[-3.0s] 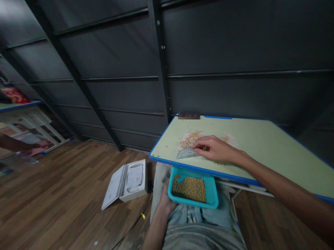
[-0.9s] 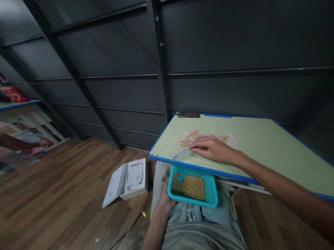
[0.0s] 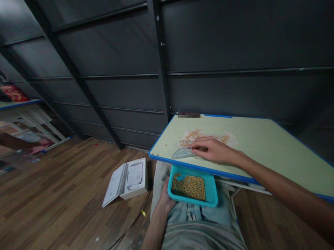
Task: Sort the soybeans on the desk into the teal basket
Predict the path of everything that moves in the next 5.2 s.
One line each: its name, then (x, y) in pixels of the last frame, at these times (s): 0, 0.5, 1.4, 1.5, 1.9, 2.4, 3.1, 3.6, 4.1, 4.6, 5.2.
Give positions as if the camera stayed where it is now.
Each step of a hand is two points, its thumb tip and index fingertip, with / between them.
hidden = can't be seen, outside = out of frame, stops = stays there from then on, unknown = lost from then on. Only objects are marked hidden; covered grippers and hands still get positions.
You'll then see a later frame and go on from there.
clear plastic protractor: (184, 153) (183, 155) (186, 157) (187, 157) (187, 158) (189, 149) (190, 146) (190, 145) (189, 141) (188, 144) (185, 150)
right hand: (193, 152)/(187, 150) (192, 154)/(188, 153) (196, 155)/(195, 156) (198, 155)/(197, 157) (200, 159)/(204, 160) (201, 151)/(202, 153) (201, 148)/(204, 150) (200, 146)/(204, 149) (199, 142)/(201, 145) (197, 145)/(196, 148) (195, 150)/(191, 152)

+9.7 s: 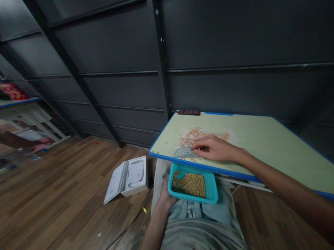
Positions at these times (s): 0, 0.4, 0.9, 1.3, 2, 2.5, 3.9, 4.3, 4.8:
clear plastic protractor: (185, 153) (185, 153) (185, 153) (185, 154) (185, 155) (185, 156) (195, 142) (199, 148) (198, 148)
right hand: (195, 152)/(192, 154) (195, 153)/(192, 154) (195, 153)/(193, 155) (196, 154)/(194, 156) (196, 155)/(195, 158) (197, 156)/(195, 159) (202, 139)/(200, 141) (203, 142)/(200, 145) (203, 143)/(198, 145)

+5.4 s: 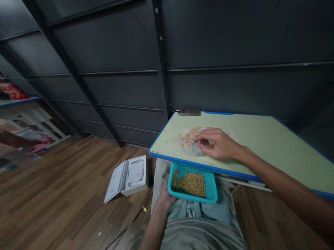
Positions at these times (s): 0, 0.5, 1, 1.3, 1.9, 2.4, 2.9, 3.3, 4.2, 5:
clear plastic protractor: (199, 148) (198, 148) (197, 148) (197, 148) (195, 149) (193, 149) (191, 151) (194, 146) (194, 148) (192, 155)
right hand: (200, 145)/(195, 145) (198, 146)/(191, 142) (198, 146)/(192, 143) (198, 146)/(191, 142) (197, 148)/(189, 146) (194, 147)/(187, 146) (195, 153)/(186, 147) (197, 147)/(187, 142) (198, 148)/(188, 145) (197, 155)/(188, 152)

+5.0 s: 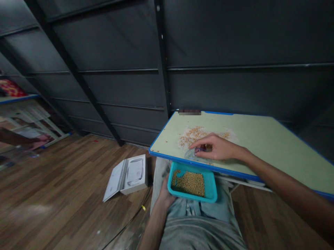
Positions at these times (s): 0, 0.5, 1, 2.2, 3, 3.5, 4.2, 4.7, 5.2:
clear plastic protractor: (193, 154) (193, 154) (194, 152) (196, 144) (195, 144) (194, 147) (193, 152) stops
right hand: (197, 154)/(189, 151) (197, 155)/(189, 151) (198, 151)/(190, 148) (201, 143)/(192, 141) (200, 144)/(192, 142) (200, 147)/(191, 145) (198, 152)/(190, 149) stops

